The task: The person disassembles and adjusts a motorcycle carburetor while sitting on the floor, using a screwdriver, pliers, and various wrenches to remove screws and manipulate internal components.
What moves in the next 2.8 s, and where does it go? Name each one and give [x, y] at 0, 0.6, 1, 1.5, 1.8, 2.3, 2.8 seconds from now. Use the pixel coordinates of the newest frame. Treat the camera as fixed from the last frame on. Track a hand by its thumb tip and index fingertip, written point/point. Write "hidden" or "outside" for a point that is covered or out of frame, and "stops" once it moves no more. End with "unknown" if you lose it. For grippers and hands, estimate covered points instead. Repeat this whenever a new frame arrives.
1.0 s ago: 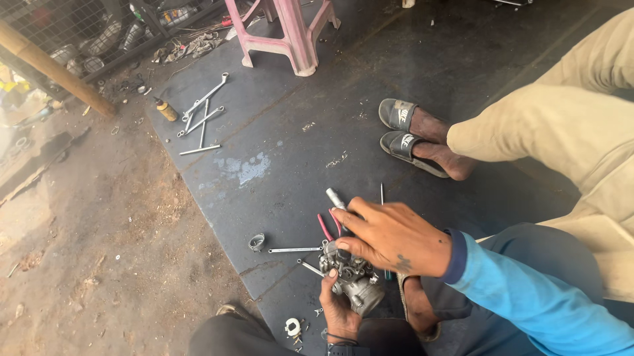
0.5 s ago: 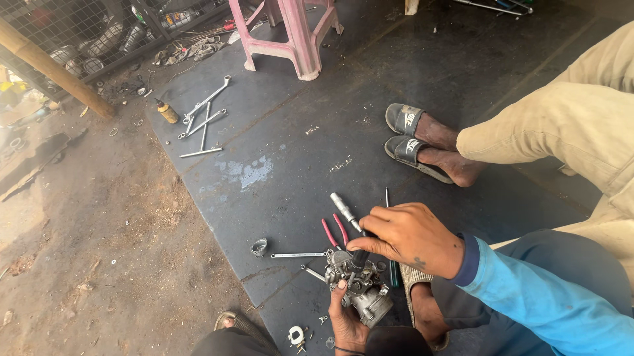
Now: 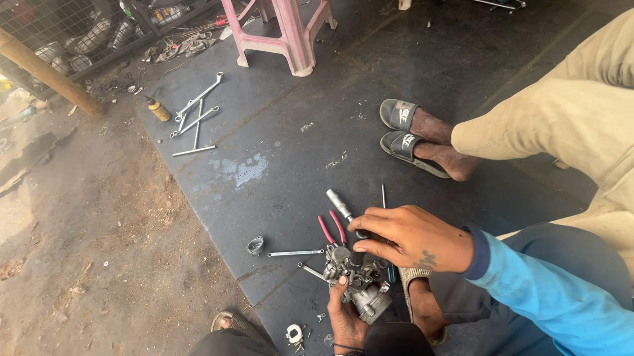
right hand: [363, 252]/[347, 222] [355, 247]/[339, 222] [357, 256]/[344, 212] [353, 256]/[363, 233] [359, 252]/[339, 222] [356, 258]/[337, 221] [354, 254]/[347, 222]

